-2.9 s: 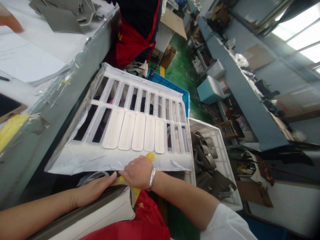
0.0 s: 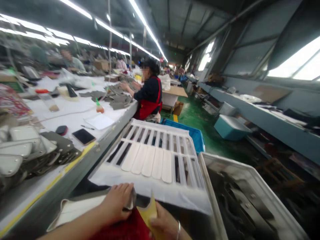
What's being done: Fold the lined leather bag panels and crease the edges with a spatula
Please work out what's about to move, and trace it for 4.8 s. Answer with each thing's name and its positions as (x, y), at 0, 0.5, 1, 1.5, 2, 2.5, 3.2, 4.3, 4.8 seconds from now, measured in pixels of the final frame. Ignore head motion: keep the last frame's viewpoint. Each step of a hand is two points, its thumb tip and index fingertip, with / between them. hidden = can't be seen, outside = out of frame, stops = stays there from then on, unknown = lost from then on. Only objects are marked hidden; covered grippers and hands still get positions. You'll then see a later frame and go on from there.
olive leather bag with white lining: (87, 208) (94, 206) (90, 210) (92, 206) stops
yellow plastic spatula: (149, 213) (150, 209) (150, 204) (151, 200) (142, 198) (147, 195) (138, 205) (134, 207) (142, 214)
left hand: (129, 212)/(134, 186) (132, 212)/(135, 184) (126, 207)/(135, 186) (125, 204)/(135, 183) (130, 206)/(132, 182) (130, 203)/(129, 184) (121, 200)/(130, 183) (125, 204)/(130, 185) (130, 204)/(130, 184)

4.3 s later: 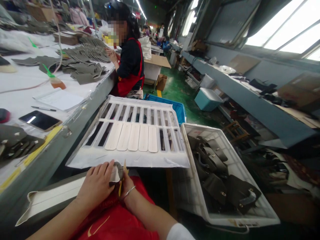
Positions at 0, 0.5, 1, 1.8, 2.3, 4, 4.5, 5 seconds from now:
olive leather bag with white lining: (67, 193) (68, 191) (67, 191) (64, 187) (63, 187) (60, 192) (60, 191) (63, 191)
yellow plastic spatula: (122, 179) (131, 182) (140, 186) (122, 175) (120, 176) (129, 152) (125, 147) (121, 145)
left hand: (111, 179)/(113, 161) (116, 177)/(113, 160) (111, 179)/(113, 161) (109, 175)/(111, 156) (104, 175)/(113, 159) (109, 179)/(110, 164) stops

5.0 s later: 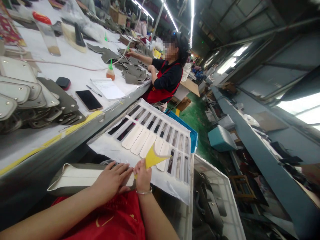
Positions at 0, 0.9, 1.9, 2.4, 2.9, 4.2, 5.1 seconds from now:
olive leather bag with white lining: (89, 177) (84, 178) (93, 171) (97, 175) (99, 172) (92, 186) (88, 186)
yellow plastic spatula: (151, 159) (133, 159) (71, 156) (74, 158) (81, 164) (119, 207) (106, 212)
left hand: (129, 185)/(133, 169) (109, 186)/(115, 172) (37, 162)/(77, 161) (51, 175)/(65, 173) unknown
right hand: (146, 158)/(142, 166) (129, 162)/(126, 168) (49, 154)/(68, 152) (42, 163)/(62, 158) (58, 159)/(74, 159) (118, 201)/(115, 197) (104, 200)/(107, 206)

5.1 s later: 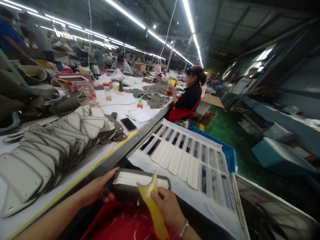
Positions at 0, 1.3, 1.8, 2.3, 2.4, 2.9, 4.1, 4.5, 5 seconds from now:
olive leather bag with white lining: (138, 183) (142, 182) (143, 178) (145, 179) (146, 179) (152, 179) (139, 180) (141, 181) (142, 181)
yellow plastic spatula: (153, 203) (107, 206) (112, 197) (118, 191) (116, 193) (121, 193) (109, 209) (103, 209) (106, 211)
left hand: (115, 171)/(118, 167) (108, 167)/(123, 168) (115, 164)/(125, 166) (126, 164)/(124, 165) (128, 169)/(126, 161) (138, 166)/(134, 169) (105, 170)/(110, 169) (117, 163)/(124, 166) (114, 179)/(118, 169)
right hand: (151, 192)/(152, 200) (111, 194)/(111, 203) (119, 185)/(108, 203) (124, 178)/(112, 197) (124, 179)/(112, 197) (128, 180)/(121, 193) (116, 196)/(110, 213) (111, 196)/(103, 211) (111, 198)/(104, 211)

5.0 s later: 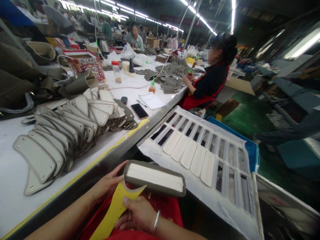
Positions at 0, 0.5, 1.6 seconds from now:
olive leather bag with white lining: (155, 179) (157, 178) (145, 178)
yellow plastic spatula: (117, 207) (120, 204) (145, 165)
right hand: (121, 195)/(115, 205) (125, 195)/(118, 208) (148, 168)/(147, 158)

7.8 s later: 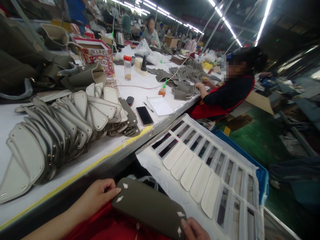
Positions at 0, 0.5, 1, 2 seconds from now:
olive leather bag with white lining: (138, 223) (141, 228) outside (158, 195)
olive leather base panel with studs: (149, 207) (142, 206) (145, 208) (147, 207)

